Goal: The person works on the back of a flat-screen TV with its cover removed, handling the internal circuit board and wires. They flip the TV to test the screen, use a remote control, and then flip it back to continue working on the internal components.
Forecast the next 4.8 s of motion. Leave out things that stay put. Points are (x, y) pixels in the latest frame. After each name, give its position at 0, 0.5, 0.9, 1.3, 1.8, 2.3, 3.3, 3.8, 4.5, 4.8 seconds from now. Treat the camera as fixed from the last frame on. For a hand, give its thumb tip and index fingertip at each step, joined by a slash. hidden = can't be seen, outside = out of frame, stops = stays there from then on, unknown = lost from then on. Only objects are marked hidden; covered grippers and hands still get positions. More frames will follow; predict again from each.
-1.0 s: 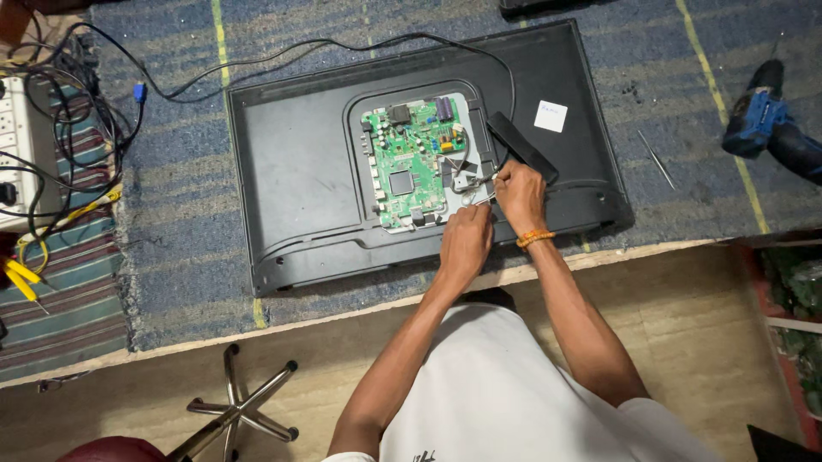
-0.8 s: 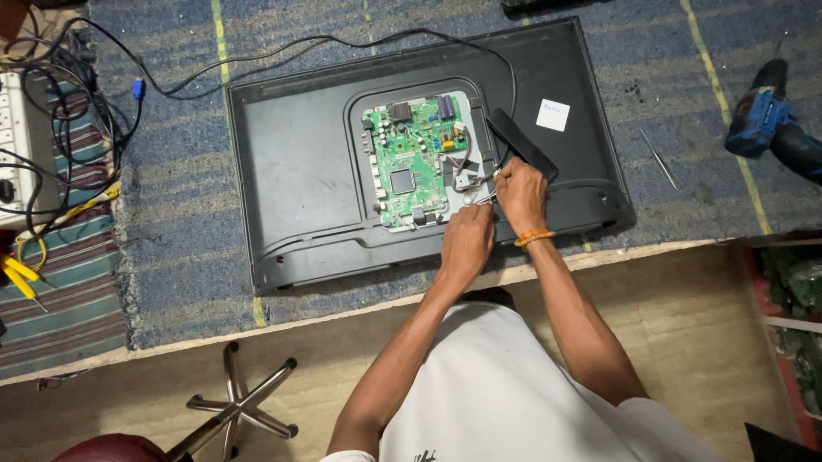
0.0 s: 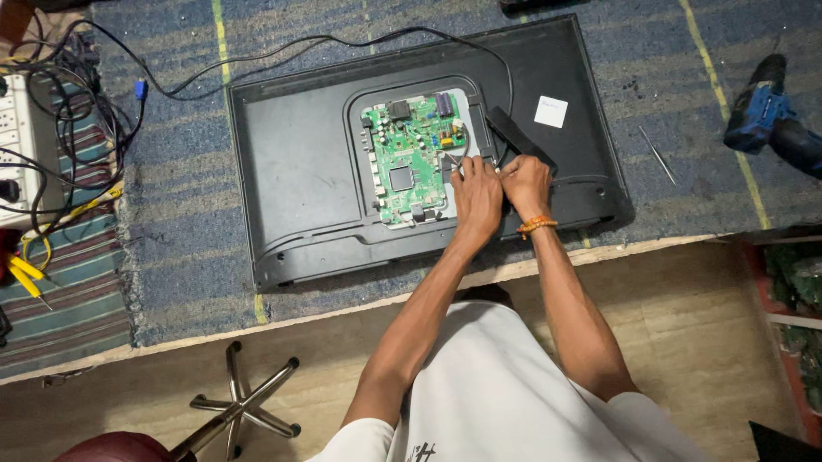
black remote control: (521, 141) (521, 141) (521, 141) (521, 141) (521, 141) (521, 141) (521, 141) (521, 141) (521, 141) (504, 149)
red and black wires with white connector: (500, 172) (502, 170) (500, 170) (497, 168) (501, 172) (485, 179) (480, 179) (471, 188) stops
left hand: (491, 181)/(488, 168) (492, 172)/(489, 163) (491, 171)/(488, 163) (494, 173)/(491, 166) (507, 188)/(504, 178) (448, 444)/(467, 443) (453, 216)/(444, 212) (404, 208)/(395, 212) (384, 201)/(381, 208) (382, 201)/(379, 207)
right hand: (496, 161)/(499, 162) (499, 160)/(507, 161) (501, 156)/(501, 160) (501, 155)/(498, 155) (528, 154)/(527, 139) (516, 157)/(506, 153) (497, 162)/(485, 161) (479, 171)/(476, 167) (478, 173)/(480, 167) (490, 160)/(499, 129)

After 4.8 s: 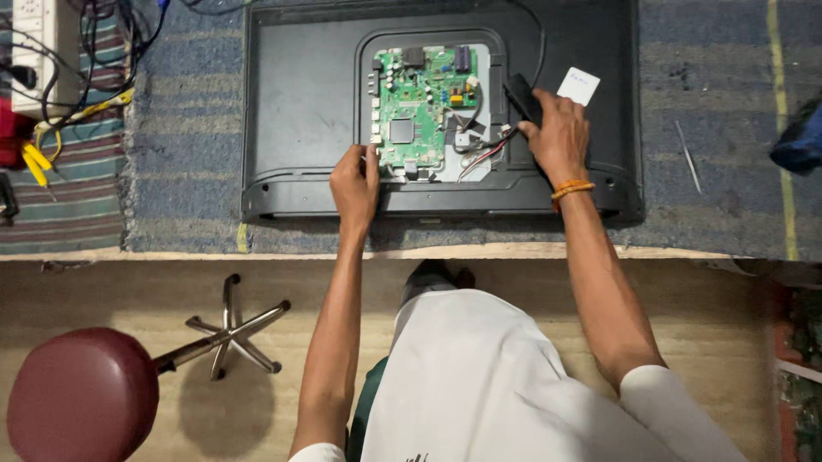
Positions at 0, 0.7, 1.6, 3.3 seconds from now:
black remote control: (536, 113) (649, 160) (644, 158) (633, 171)
left hand: (373, 143)/(370, 151) (336, 144)/(332, 145) (230, 159)/(235, 183) unknown
right hand: (515, 120)/(535, 81) (625, 164)/(638, 151) (650, 152)/(637, 191) (600, 154)/(642, 138)

